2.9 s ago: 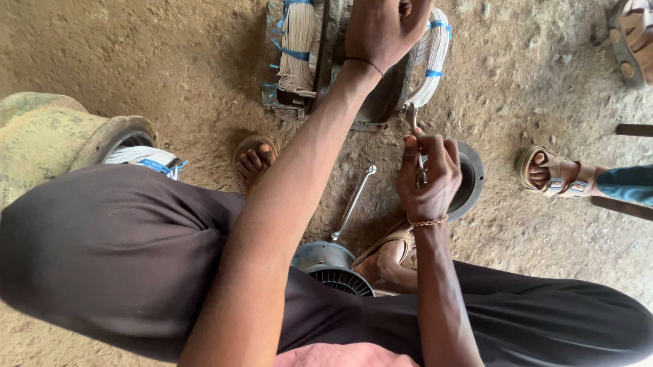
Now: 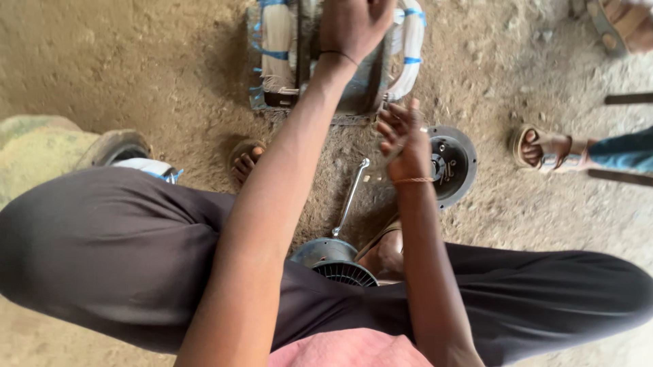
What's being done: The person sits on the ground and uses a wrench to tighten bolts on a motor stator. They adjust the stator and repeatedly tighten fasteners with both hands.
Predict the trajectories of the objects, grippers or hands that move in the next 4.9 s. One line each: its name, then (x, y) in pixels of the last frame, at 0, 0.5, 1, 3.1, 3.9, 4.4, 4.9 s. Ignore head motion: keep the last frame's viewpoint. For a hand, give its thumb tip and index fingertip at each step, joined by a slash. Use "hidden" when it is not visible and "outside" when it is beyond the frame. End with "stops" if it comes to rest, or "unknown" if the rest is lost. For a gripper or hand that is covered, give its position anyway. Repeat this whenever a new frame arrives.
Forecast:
right hand: (419, 102)/(390, 107) (386, 123)/(383, 103) (391, 108)/(389, 97) (379, 118)/(379, 95) (387, 112)/(380, 93) (379, 113)/(375, 118) (367, 93)/(365, 93)

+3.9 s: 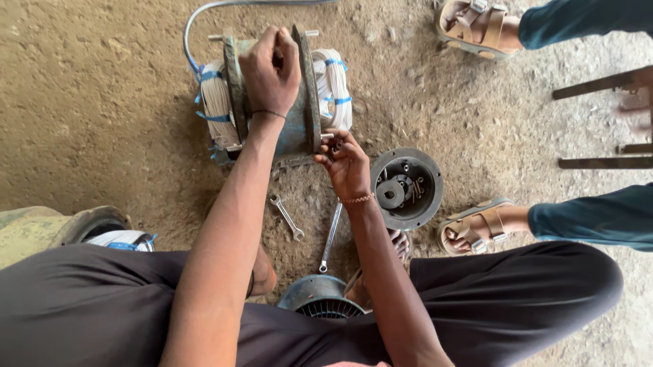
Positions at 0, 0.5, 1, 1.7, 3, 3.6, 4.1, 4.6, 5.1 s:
left hand: (284, 31)/(288, 55) (286, 30)/(289, 54) (284, 30)/(287, 55) (288, 28)/(288, 52) (294, 25)/(287, 57) (292, 30)/(287, 54) (287, 31)/(286, 55) (284, 28)/(291, 42) (285, 30)/(290, 47)
right hand: (339, 147)/(330, 132) (338, 147)/(337, 152) (323, 132)/(321, 133) (317, 133)/(312, 135) (328, 140)/(328, 138) (319, 141)/(327, 121) (320, 133)/(327, 129) (319, 135)/(327, 131) (320, 128)/(326, 124)

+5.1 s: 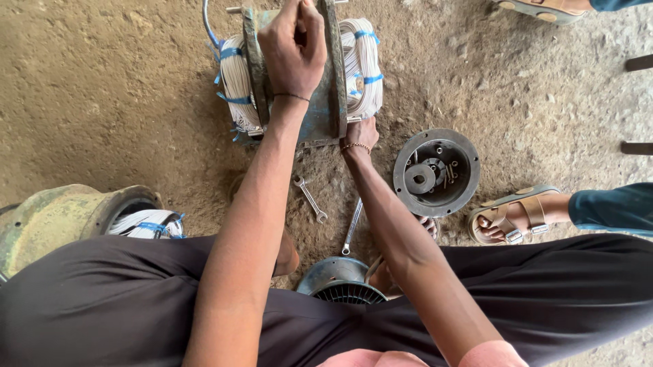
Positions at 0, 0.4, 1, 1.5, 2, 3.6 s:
left hand: outside/(316, 17) outside/(316, 15) (308, 2)/(314, 27) outside/(316, 22) outside/(316, 19) outside/(310, 29)
right hand: (347, 105)/(354, 99) (348, 105)/(352, 108) (336, 97)/(352, 94) (343, 105)/(353, 99) (346, 119)/(357, 113) (347, 111)/(344, 122)

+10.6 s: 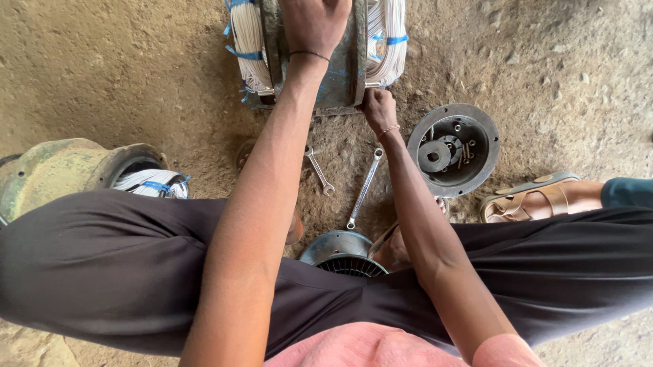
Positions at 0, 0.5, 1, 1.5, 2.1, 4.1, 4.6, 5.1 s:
right hand: (364, 71)/(354, 95) (370, 93)/(362, 98) (367, 99)/(355, 95) (381, 85)/(380, 79) (362, 80)/(365, 72) (360, 86)/(359, 84) stops

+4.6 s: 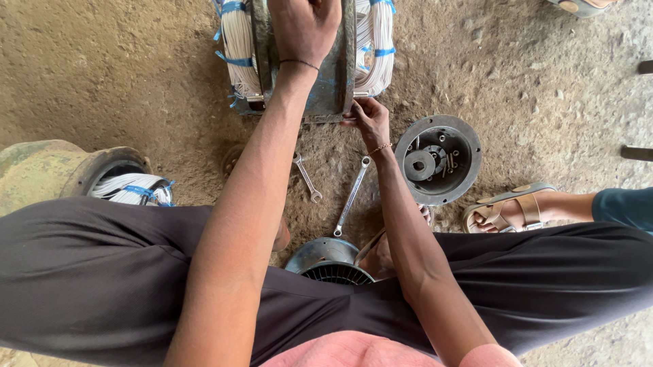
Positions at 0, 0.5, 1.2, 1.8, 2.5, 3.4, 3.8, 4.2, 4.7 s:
right hand: (351, 94)/(345, 93) (350, 96)/(347, 92) (351, 89)/(346, 101) (371, 86)/(351, 100) (345, 92)/(340, 99) (355, 86)/(344, 97) (344, 81)/(337, 106) (348, 83)/(336, 96) (368, 120)/(370, 123)

